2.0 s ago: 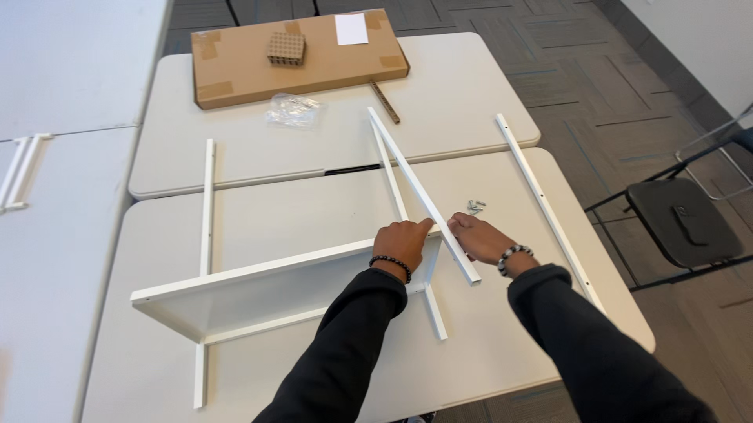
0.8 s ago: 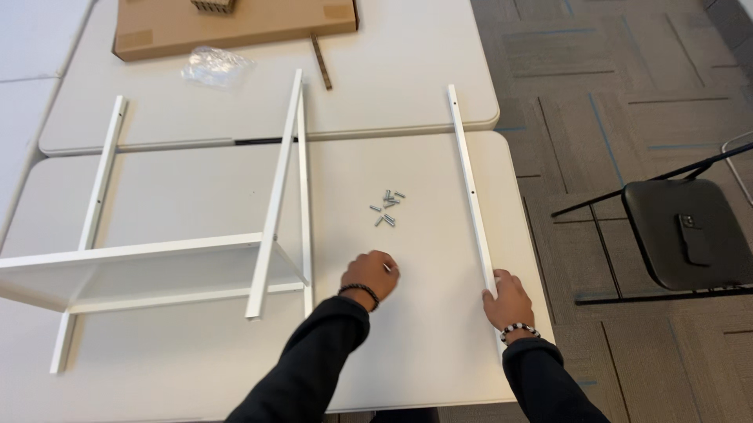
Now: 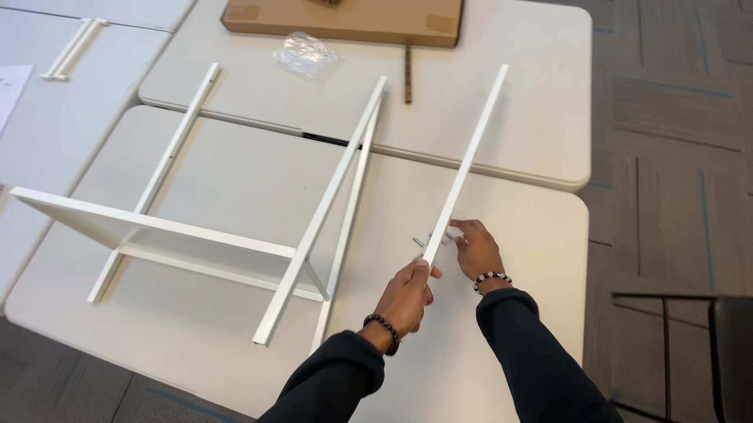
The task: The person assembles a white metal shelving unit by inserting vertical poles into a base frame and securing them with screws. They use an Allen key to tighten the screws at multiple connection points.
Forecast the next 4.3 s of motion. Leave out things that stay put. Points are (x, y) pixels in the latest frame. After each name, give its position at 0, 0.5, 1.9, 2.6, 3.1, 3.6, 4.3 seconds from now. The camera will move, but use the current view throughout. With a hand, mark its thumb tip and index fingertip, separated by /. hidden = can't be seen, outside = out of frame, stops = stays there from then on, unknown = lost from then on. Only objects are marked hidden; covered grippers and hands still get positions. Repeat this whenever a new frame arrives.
white square metal pole: (458, 188) (428, 164) outside outside outside outside (24, 143)
white shelf with attached poles: (182, 244) (182, 244) (182, 244) (182, 244) (182, 244) (156, 242) (171, 271)
small silver screw: (452, 239) (466, 217) outside outside hidden hidden (6, 226)
left hand: (418, 265)/(438, 280) (383, 278)/(412, 266) outside outside outside outside outside/(26, 208)
right hand: (456, 236)/(450, 225) (466, 229)/(459, 214) outside outside outside outside/(41, 186) (68, 241)/(78, 233)

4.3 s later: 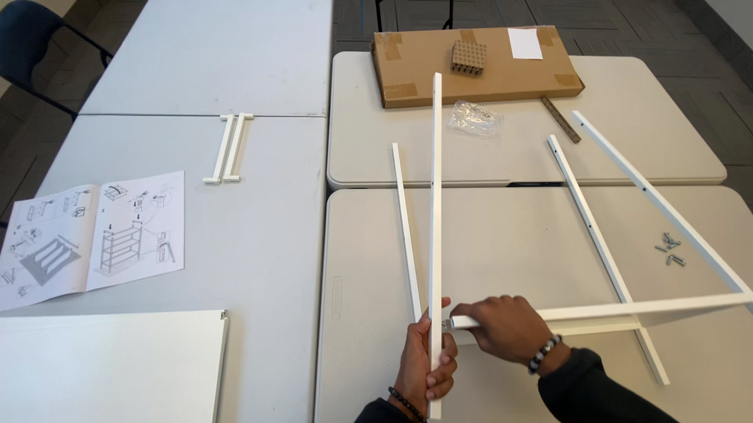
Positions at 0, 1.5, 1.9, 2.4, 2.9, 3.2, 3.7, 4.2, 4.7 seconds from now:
white shelf with attached poles: (594, 320) (616, 351) stops
small silver screw: (446, 323) hidden hidden (441, 355) stops
left hand: (425, 317)/(451, 299) (437, 359)/(440, 353) (435, 361)/(436, 353) (444, 358)/(442, 348) (445, 354)/(442, 348) (441, 356)/(439, 347) (444, 349)/(440, 338) (435, 344)/(436, 349) (438, 340)/(438, 346)
right hand: (470, 325)/(455, 316) (424, 313)/(426, 299) (425, 312)/(425, 299) (425, 312)/(429, 300) (425, 307)/(427, 298) stops

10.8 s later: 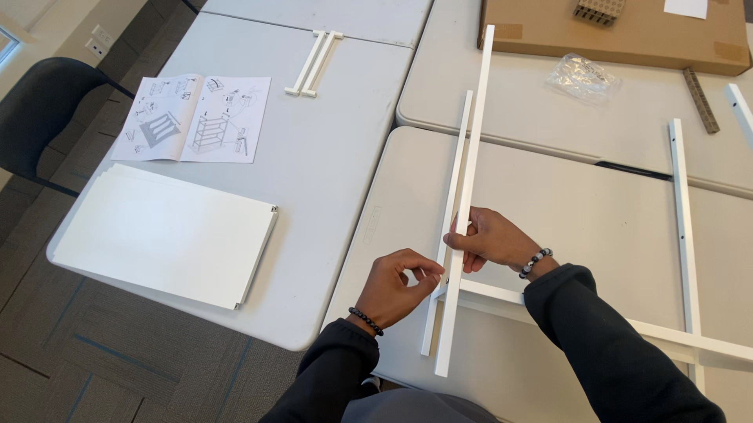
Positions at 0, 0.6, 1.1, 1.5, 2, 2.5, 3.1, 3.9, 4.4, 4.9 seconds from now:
white square metal pole: (467, 193) (467, 189) (467, 189) (467, 187) (468, 186) (468, 186) (467, 187) (467, 188) (463, 196) (462, 207)
left hand: (438, 279)/(443, 272) (443, 275)/(440, 282) (446, 279)/(441, 272) (442, 277)/(447, 270) (441, 276)/(442, 271) (443, 280)/(443, 273) (441, 279)/(449, 270) (449, 272)/(448, 268) (446, 265)/(448, 267) (451, 269)/(452, 264)

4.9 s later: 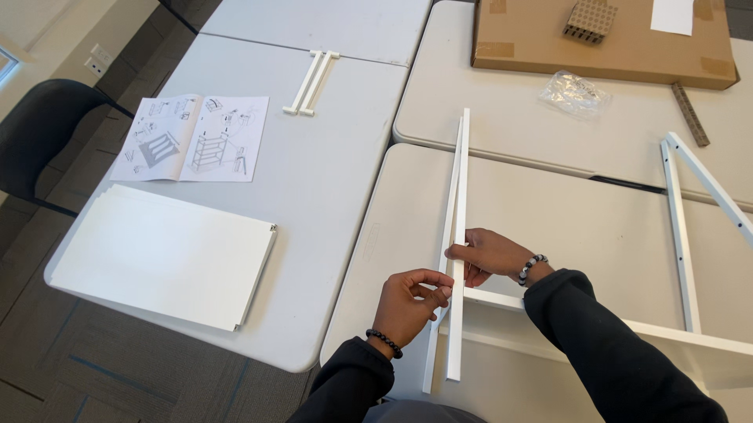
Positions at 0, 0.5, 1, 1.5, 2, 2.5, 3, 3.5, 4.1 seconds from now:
white square metal pole: (460, 227) (462, 228) (467, 224) (457, 203) (455, 225) (455, 204) (478, 184) (514, 119) (464, 186)
white shelf with attached poles: (629, 349) (629, 349) (620, 344) (618, 343) (639, 339) (638, 358) (643, 356) (644, 269) (623, 296)
left hand: (451, 290)/(451, 284) (458, 284)/(453, 275) (488, 257)/(465, 228) (471, 237)/(450, 198) (464, 265)/(438, 265) (446, 275)/(428, 250) (455, 297)/(458, 284) (476, 258)/(490, 235) (460, 278)/(467, 260)
right hand: (443, 257)/(454, 261) (445, 248)/(461, 263) (545, 251)/(543, 263) (619, 258)/(611, 262) (562, 319)/(535, 306) (561, 324)/(532, 302) (574, 324)/(539, 307) (575, 273)/(548, 256) (554, 293)/(537, 290)

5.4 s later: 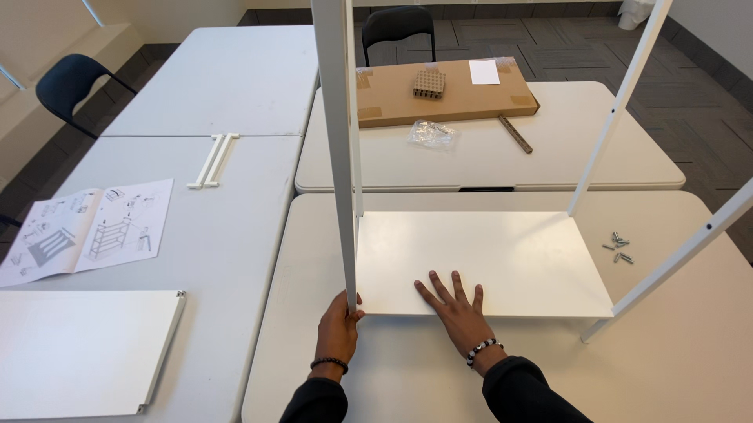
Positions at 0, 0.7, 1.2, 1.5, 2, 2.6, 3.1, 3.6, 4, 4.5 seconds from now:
white square metal pole: (341, 176) (309, 250) (346, 219) (361, 222) (311, 228) (374, 194) (395, 191) hidden hidden hidden
white shelf with attached poles: (473, 261) (474, 262) (478, 269) (478, 269) (470, 275) (470, 276) (482, 245) (482, 245) hidden hidden
left hand: (353, 312)/(360, 304) (346, 324)/(357, 318) (354, 323)/(363, 311) (357, 319)/(362, 306) (342, 316)/(354, 302) (365, 307)/(362, 291) (290, 335)/(296, 334) (96, 359)/(107, 359) (85, 309)/(97, 308) (96, 305)/(105, 309)
right hand: (472, 313)/(418, 284) (474, 316)/(417, 288) (455, 327)/(417, 290) (407, 331)/(402, 293) (327, 329)/(330, 292) (353, 290)/(368, 276) (272, 349)/(288, 367) (132, 308)/(140, 311) (152, 249)/(158, 252) (156, 243)/(165, 245)

